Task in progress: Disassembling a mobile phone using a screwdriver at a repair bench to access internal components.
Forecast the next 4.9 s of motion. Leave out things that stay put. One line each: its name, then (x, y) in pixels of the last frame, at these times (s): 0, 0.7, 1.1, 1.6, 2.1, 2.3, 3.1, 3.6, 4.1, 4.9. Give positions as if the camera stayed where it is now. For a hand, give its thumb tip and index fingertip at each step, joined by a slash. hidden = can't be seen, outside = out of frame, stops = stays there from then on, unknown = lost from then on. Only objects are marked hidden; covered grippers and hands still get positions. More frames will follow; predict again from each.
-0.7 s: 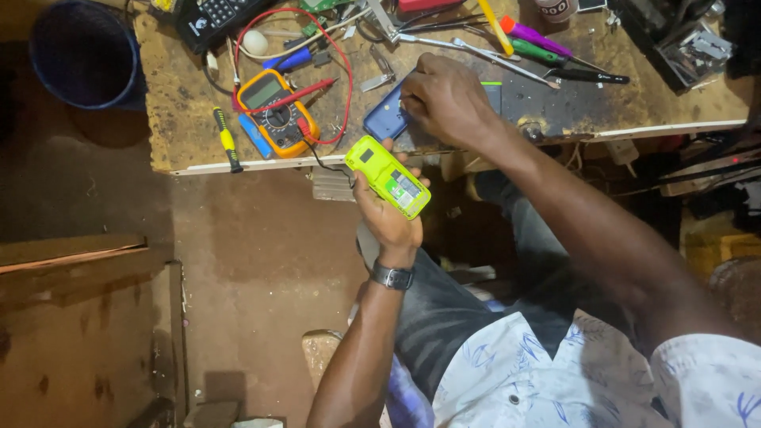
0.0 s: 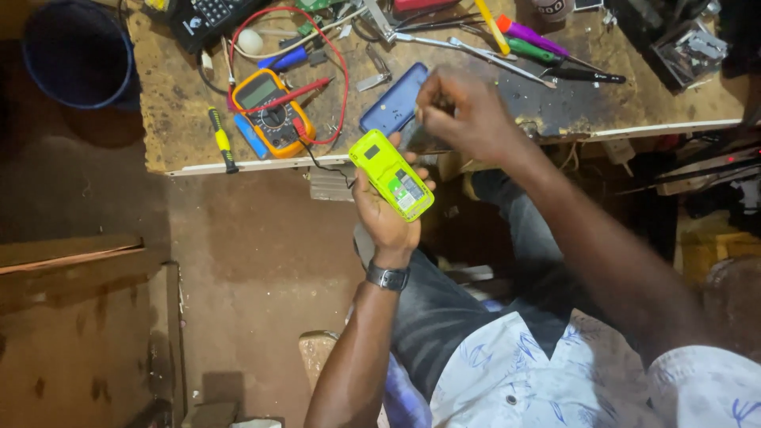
lime green mobile phone: (391, 176) (397, 174) (398, 176) (396, 177) (383, 180) (378, 183) (408, 191) stops
left hand: (359, 169)/(397, 137) (365, 168)/(404, 136) (365, 168)/(406, 136) (363, 171)/(400, 138) (347, 183)/(378, 145) (343, 186)/(369, 151) (376, 186)/(405, 172) (375, 184)/(405, 169) (371, 187)/(404, 164) (376, 191)/(408, 169)
right hand: (426, 106)/(424, 109) (431, 164)/(425, 162) (432, 170)/(428, 167) (431, 173)/(428, 170) (439, 160)/(432, 151) (427, 148)/(419, 144) (361, 143)/(355, 137) (370, 137)/(366, 130) (411, 108)/(401, 103) (392, 119)/(382, 120)

